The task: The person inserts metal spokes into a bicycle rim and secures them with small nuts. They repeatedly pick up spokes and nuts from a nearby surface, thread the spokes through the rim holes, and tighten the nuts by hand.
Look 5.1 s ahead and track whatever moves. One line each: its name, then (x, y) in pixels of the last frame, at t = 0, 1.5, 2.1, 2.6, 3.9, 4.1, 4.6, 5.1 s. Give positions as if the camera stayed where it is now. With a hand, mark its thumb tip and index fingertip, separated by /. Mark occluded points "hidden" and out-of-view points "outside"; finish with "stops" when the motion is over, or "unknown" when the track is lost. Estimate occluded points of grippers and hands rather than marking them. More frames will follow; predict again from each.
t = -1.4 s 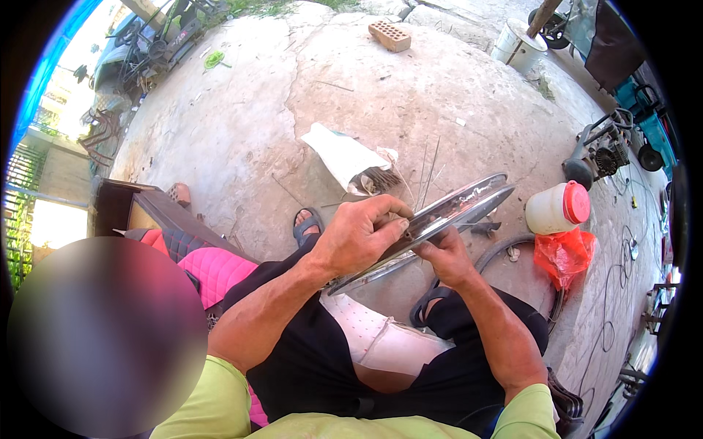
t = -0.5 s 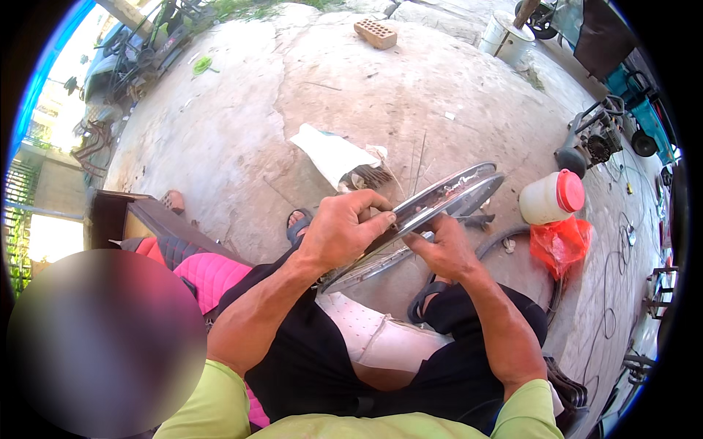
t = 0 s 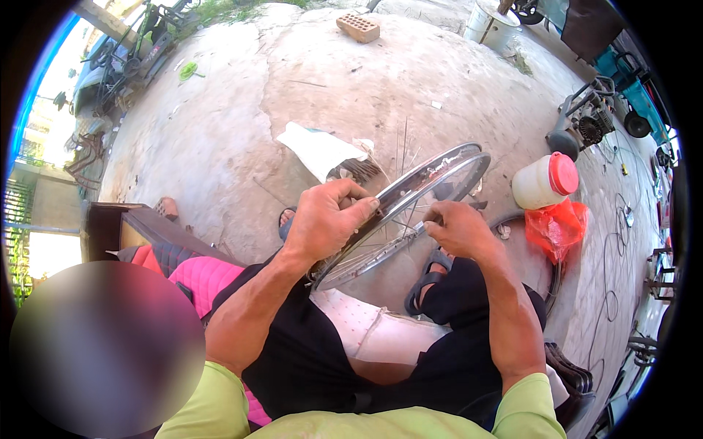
metal bicycle wheel rim with hub and spokes: (400, 217) (388, 209) (393, 213) (396, 216) stops
left hand: (370, 203)/(366, 202) (357, 185)/(355, 188) (363, 196)/(359, 196) (370, 208)/(364, 209) (382, 217)/(374, 218) stops
right hand: (432, 223)/(432, 222) (403, 221)/(405, 219) (418, 206)/(419, 215) (414, 211)/(421, 226) (422, 212)/(427, 213) (423, 213)/(428, 214) (424, 211)/(423, 206) (434, 184)/(428, 170)

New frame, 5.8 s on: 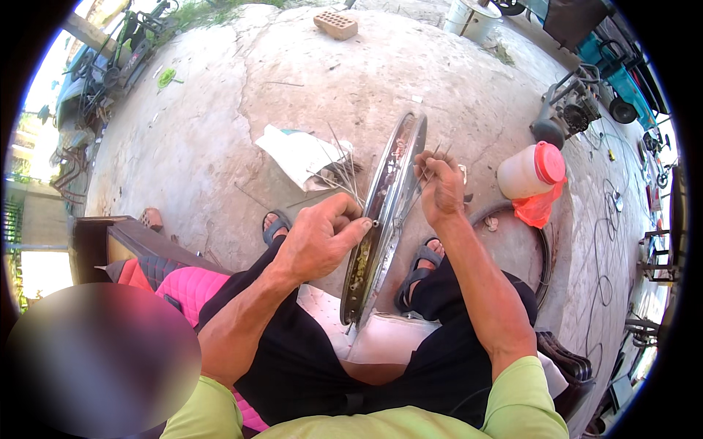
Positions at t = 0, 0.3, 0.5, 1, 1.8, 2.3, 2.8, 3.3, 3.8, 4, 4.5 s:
metal bicycle wheel rim with hub and spokes: (383, 218) (383, 218) (384, 219) (382, 219) (401, 224) (409, 206) (411, 211) (406, 213) (379, 218) (383, 224) (368, 222)
left hand: (364, 223)/(353, 223) (366, 224)/(355, 225) (366, 225)/(355, 225) (365, 224)/(354, 224) (395, 256)/(385, 252) (416, 303)/(405, 295) (422, 310)/(408, 302) (411, 277)/(399, 268) (378, 231)/(370, 230) (377, 237)/(369, 232) (335, 188)/(336, 187)
right hand: (433, 158)/(433, 154) (448, 155)/(437, 154) (440, 152)/(431, 151) (416, 158)/(422, 155) (437, 162)/(435, 173) (455, 163)/(452, 177) (446, 163)/(449, 180) (422, 174)/(424, 181) (387, 176)/(385, 182) (380, 181)/(379, 187) (366, 202)/(360, 215)

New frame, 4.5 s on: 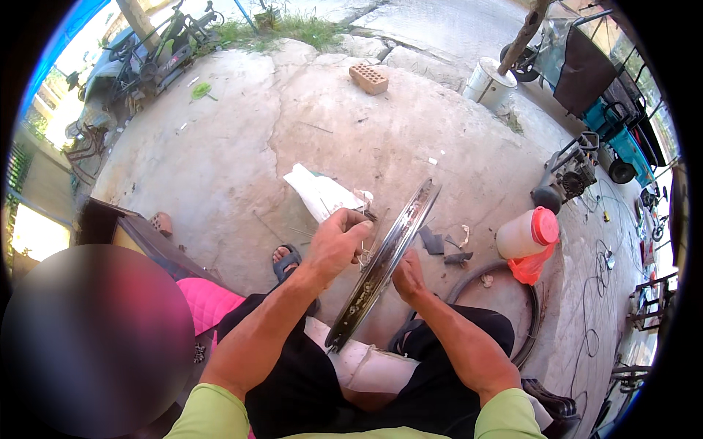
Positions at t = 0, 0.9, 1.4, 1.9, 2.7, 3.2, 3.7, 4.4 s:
left hand: (366, 230)/(365, 229) (388, 216)/(389, 214) (390, 233)/(401, 224) (391, 236)/(399, 228) (382, 233)/(393, 226) stops
right hand: (384, 247)/(376, 258) (379, 259)/(374, 267) (366, 268)/(358, 273) (361, 270)/(351, 267) (389, 241)/(380, 230) stops

